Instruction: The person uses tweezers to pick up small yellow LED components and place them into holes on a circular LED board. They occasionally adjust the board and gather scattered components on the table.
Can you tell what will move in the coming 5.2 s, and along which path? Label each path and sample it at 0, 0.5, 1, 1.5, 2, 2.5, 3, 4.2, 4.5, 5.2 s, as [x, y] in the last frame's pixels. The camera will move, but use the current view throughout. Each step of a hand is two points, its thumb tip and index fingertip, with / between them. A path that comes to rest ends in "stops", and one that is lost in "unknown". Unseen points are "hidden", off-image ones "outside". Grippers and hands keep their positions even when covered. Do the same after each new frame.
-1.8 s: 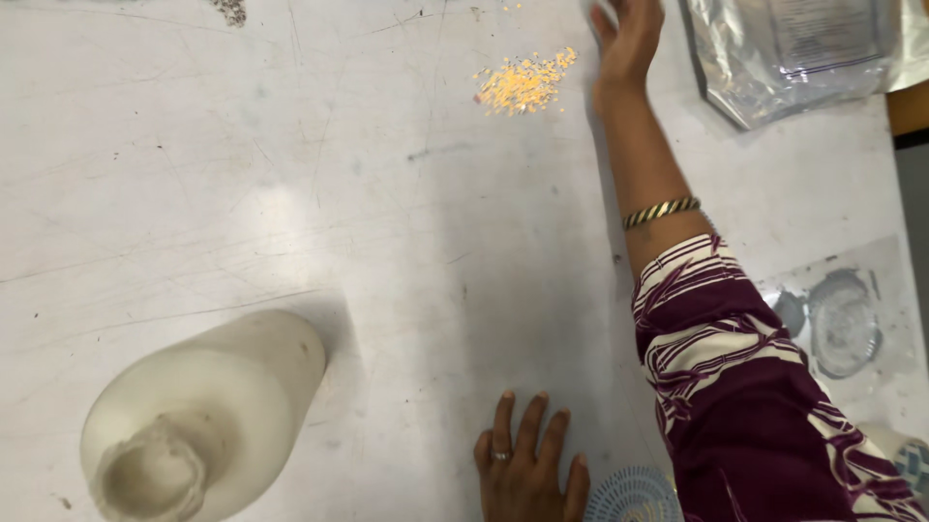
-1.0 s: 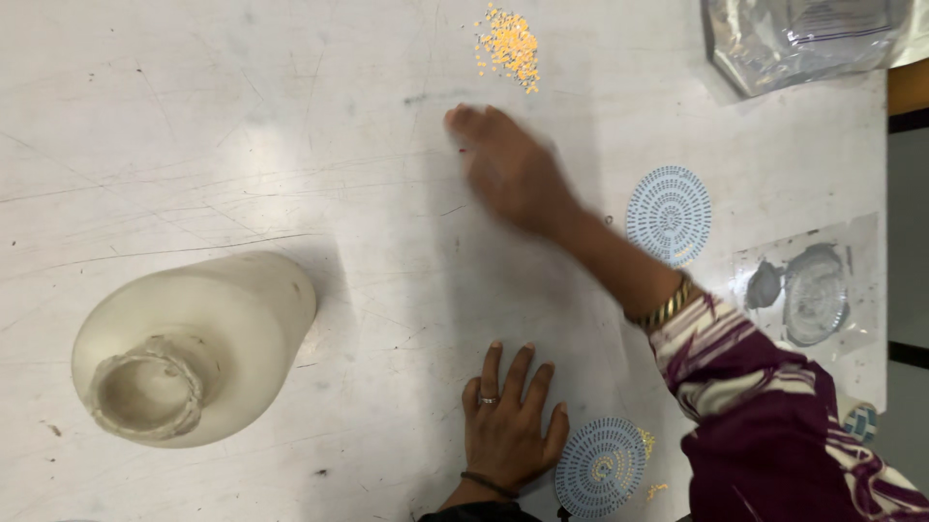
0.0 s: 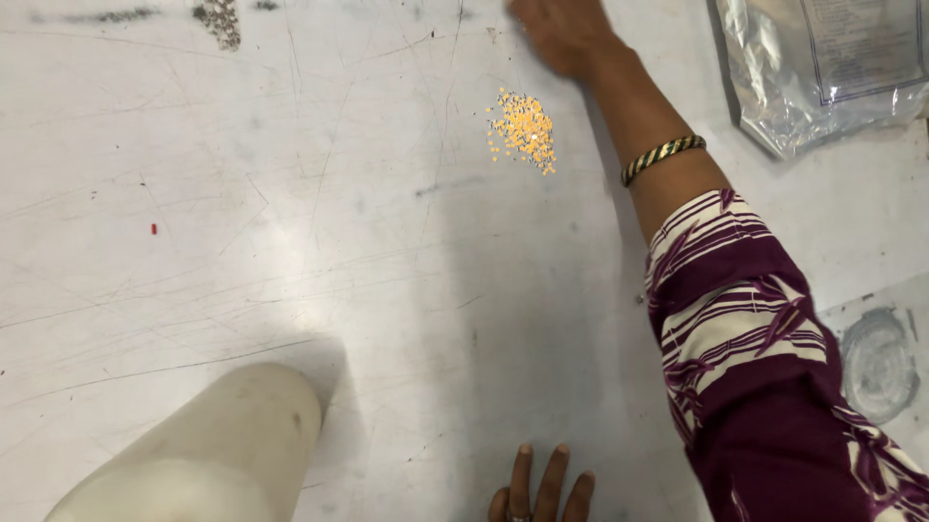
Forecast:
pile of orange LED chips: [525, 128] [510, 163] [499, 189] [504, 209] [507, 298] [481, 392] [407, 492] [346, 508] [344, 491] [344, 491]
left hand: [598, 511]/[578, 476] [581, 500]/[564, 455] [598, 483]/[580, 438] [598, 494]/[578, 452] [616, 504]/[596, 455] outside outside outside outside outside
right hand: [515, 11]/[524, 13] [512, 163]/[474, 109] [536, 159]/[529, 127] [510, 81]/[468, 85] [600, 183]/[562, 162] [481, 349]/[443, 345] [481, 429]/[455, 407] outside/[360, 517] outside/[388, 511] outside

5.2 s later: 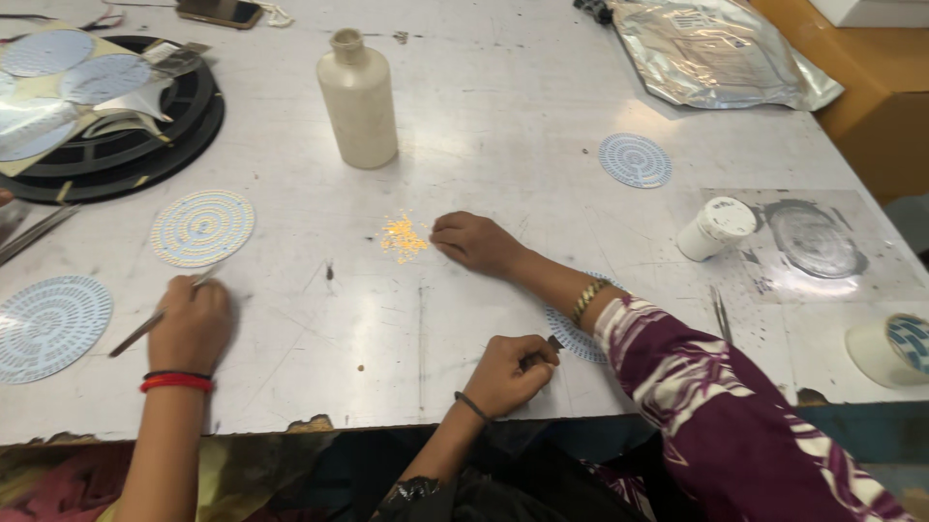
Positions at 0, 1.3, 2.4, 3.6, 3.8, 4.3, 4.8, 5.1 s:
left hand: [212, 293]/[209, 288] [531, 375]/[535, 365] [526, 360]/[533, 357] [487, 345]/[495, 328] [502, 329]/[510, 316] [504, 270]/[510, 257] [490, 257]/[496, 252] [492, 255]/[497, 250]
right hand: [437, 246]/[433, 239] [645, 318]/[649, 309] [680, 336]/[669, 326] [674, 322]/[664, 306] [662, 327]/[665, 314] [669, 338]/[661, 327] [676, 339]/[668, 332] [670, 327]/[661, 322]

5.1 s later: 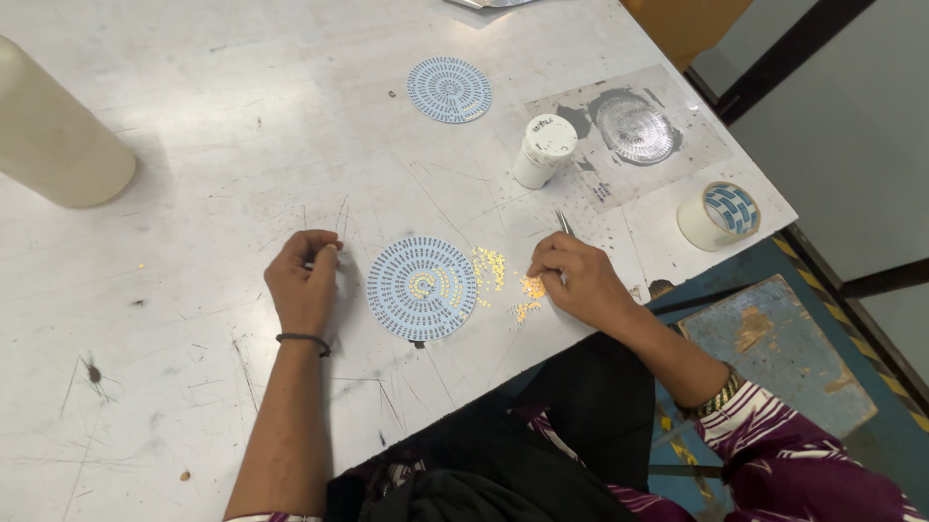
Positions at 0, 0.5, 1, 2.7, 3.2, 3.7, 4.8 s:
silver foil bag: [522, 3] [522, 3] outside hidden hidden hidden outside
left hand: [327, 248]/[332, 240] [330, 237]/[327, 229] [344, 258]/[340, 253] [343, 254]/[343, 253] [341, 249]/[341, 251] [340, 252]/[339, 253] [368, 240]/[367, 238]
right hand: [541, 271]/[531, 268] outside outside unknown

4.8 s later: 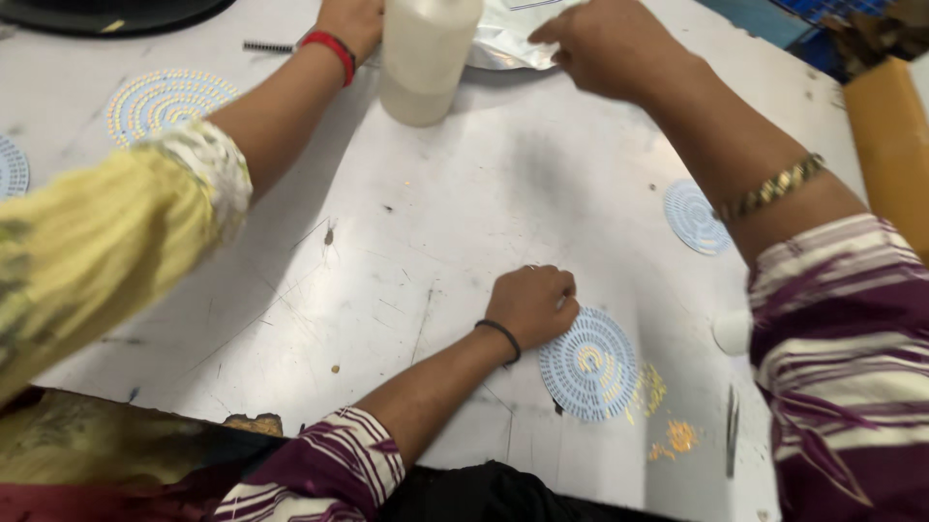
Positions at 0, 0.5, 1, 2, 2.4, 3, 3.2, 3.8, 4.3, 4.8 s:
silver foil bag: [508, 32] [474, 48] [474, 48] [474, 48] [474, 48] [474, 48] [474, 48] [474, 48] hidden hidden
round blue LED board, partly filled: [588, 362] [588, 362] [588, 362] [588, 362] [588, 362] [588, 362] [588, 362] [588, 362] [609, 367] [589, 380]
left hand: [569, 302]/[565, 299] [565, 296]/[568, 284] [546, 312]/[552, 298] [542, 319]/[547, 305] [543, 331]/[545, 316] [544, 336]/[547, 325] [543, 336]/[545, 323] [588, 291]/[590, 270] [623, 286]/[625, 273] [622, 291]/[611, 283]
right hand: [558, 63]/[534, 41] outside outside outside outside outside outside [682, 503]/[696, 484] [680, 489]/[681, 444] [667, 515]/[668, 468]

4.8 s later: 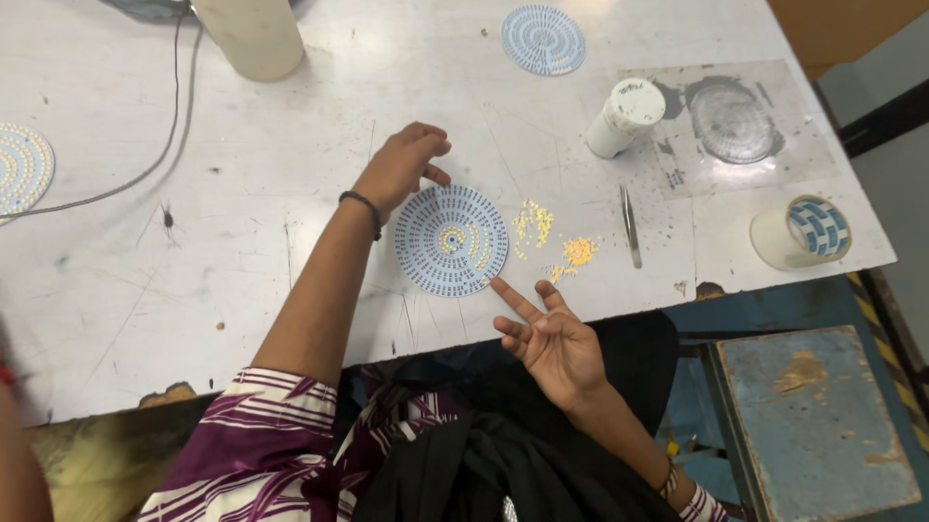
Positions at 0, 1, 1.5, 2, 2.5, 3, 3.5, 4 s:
round blue LED board, partly filled: [451, 241] [454, 270] [454, 270] [454, 270] [454, 270] [458, 284] [469, 287] [466, 284]
metal tweezers: [630, 226] [617, 233] [664, 233] [692, 225] [710, 241] [676, 253] [597, 286] [580, 266]
left hand: [440, 143]/[444, 141] [412, 167]/[425, 171] [404, 185]/[415, 180] [352, 177]/[366, 171] [391, 143]/[401, 155] [445, 170]/[458, 185] [440, 174]/[455, 192] [430, 179]/[449, 197]
right hand: [541, 323]/[536, 285] [632, 233]/[644, 230] [668, 220]/[672, 216] [688, 241]/[700, 209] [701, 243]/[687, 241] [671, 248]/[678, 249] [626, 293]/[602, 288] [612, 278]/[590, 270]

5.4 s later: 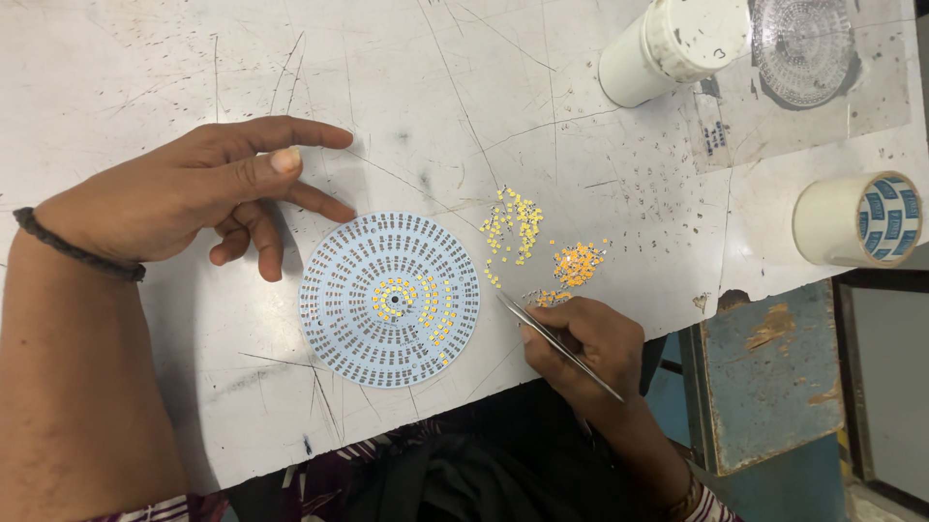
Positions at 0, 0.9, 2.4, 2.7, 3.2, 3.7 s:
metal tweezers: [560, 348] [510, 411] [546, 332] [546, 329] [549, 330] [520, 390]
left hand: [304, 155]/[343, 138] [303, 171]/[335, 144] [303, 163]/[342, 142] [296, 164]/[338, 144] [296, 171]/[339, 145] [297, 174]/[331, 144]
right hand: [527, 328]/[536, 307] [482, 385]/[489, 375] [516, 313]/[527, 302] [514, 312]/[526, 296] [518, 314]/[525, 298] [488, 362]/[493, 358]

